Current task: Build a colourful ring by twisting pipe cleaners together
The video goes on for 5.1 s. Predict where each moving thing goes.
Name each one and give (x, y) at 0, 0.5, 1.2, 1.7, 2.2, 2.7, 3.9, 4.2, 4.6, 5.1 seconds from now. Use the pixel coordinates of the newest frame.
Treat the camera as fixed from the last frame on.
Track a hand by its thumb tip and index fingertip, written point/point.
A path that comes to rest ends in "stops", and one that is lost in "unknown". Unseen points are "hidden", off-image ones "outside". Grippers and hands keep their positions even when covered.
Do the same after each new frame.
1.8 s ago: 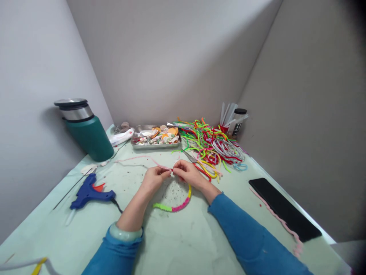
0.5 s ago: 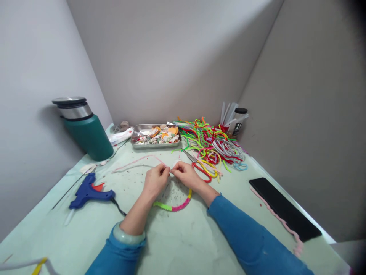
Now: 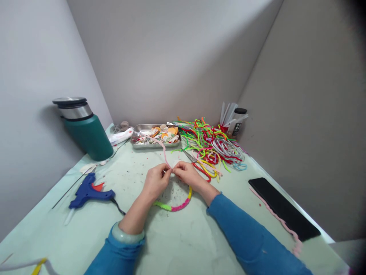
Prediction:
light pink pipe cleaner: (163, 147) (162, 148) (149, 156) (139, 165) (131, 193) (129, 199) (165, 204) (138, 180) (133, 193) (135, 212)
left hand: (170, 171)/(172, 174) (171, 171)/(171, 172) (168, 173)/(172, 174) (174, 170)/(173, 171) (174, 171)/(172, 173) (174, 171)/(172, 173) (172, 171)/(170, 172) (171, 172)/(172, 172) (175, 177)/(172, 173) (171, 175)/(173, 172)

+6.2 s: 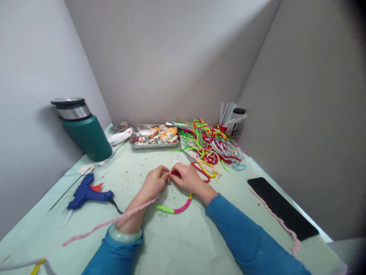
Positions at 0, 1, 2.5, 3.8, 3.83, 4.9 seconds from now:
light pink pipe cleaner: (123, 217) (126, 219) (158, 142) (176, 143) (176, 140) (149, 221)

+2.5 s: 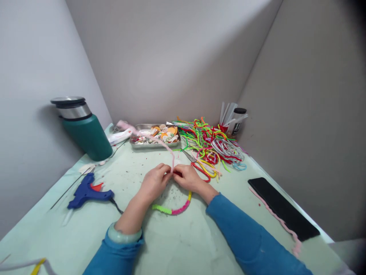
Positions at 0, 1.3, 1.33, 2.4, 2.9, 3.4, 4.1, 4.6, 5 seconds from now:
light pink pipe cleaner: (158, 141) (176, 142) (177, 139) (149, 220) (166, 224) (163, 225) (167, 222) (169, 224) (172, 226)
right hand: (174, 175)/(172, 176) (174, 173)/(171, 174) (174, 173)/(172, 174) (174, 174)/(171, 177) (172, 173)/(171, 174) (178, 160)/(173, 169) (175, 167)/(174, 174) (173, 171)/(172, 171) (175, 173)/(174, 175)

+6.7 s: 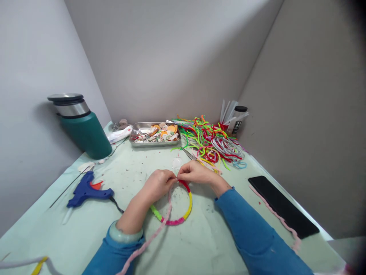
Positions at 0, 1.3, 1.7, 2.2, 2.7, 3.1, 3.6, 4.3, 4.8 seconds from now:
multicoloured pipe cleaner ring: (182, 221) (184, 208) (184, 206) (183, 206) stops
light pink pipe cleaner: (161, 227) (152, 216) (171, 161) (160, 160) (144, 164) stops
left hand: (176, 179)/(176, 182) (176, 171)/(179, 171) (175, 170)/(175, 171) (173, 170)/(173, 175) (169, 167)/(170, 168) (169, 169)/(170, 169) (168, 169)/(170, 170) stops
right hand: (180, 178)/(181, 183) (177, 168)/(170, 167) (179, 162)/(172, 158) (176, 167)/(168, 160) (174, 170)/(172, 167) (175, 170)/(173, 170) stops

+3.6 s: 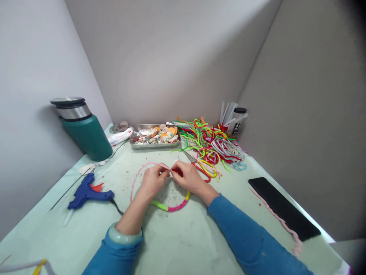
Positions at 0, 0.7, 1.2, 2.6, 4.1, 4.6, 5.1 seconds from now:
light pink pipe cleaner: (142, 167) (143, 167) (143, 168) (143, 196) (134, 212) (138, 224) (145, 227)

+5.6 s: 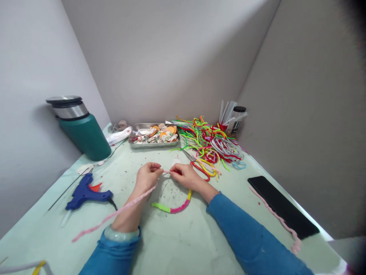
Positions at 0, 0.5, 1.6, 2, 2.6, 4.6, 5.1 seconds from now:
light pink pipe cleaner: (126, 207) (129, 212) (133, 221) (139, 213) (153, 162) (144, 155) (138, 154)
left hand: (162, 169)/(160, 167) (166, 172)/(165, 171) (168, 173)/(168, 175) (174, 173)/(172, 172) (162, 168)/(168, 164) (169, 168)/(169, 169) (168, 165)/(167, 169)
right hand: (172, 174)/(170, 176) (173, 172)/(171, 173) (173, 172)/(172, 173) (175, 170)/(174, 171) (173, 172)/(173, 174) (154, 111)/(154, 116) (170, 167)/(169, 169)

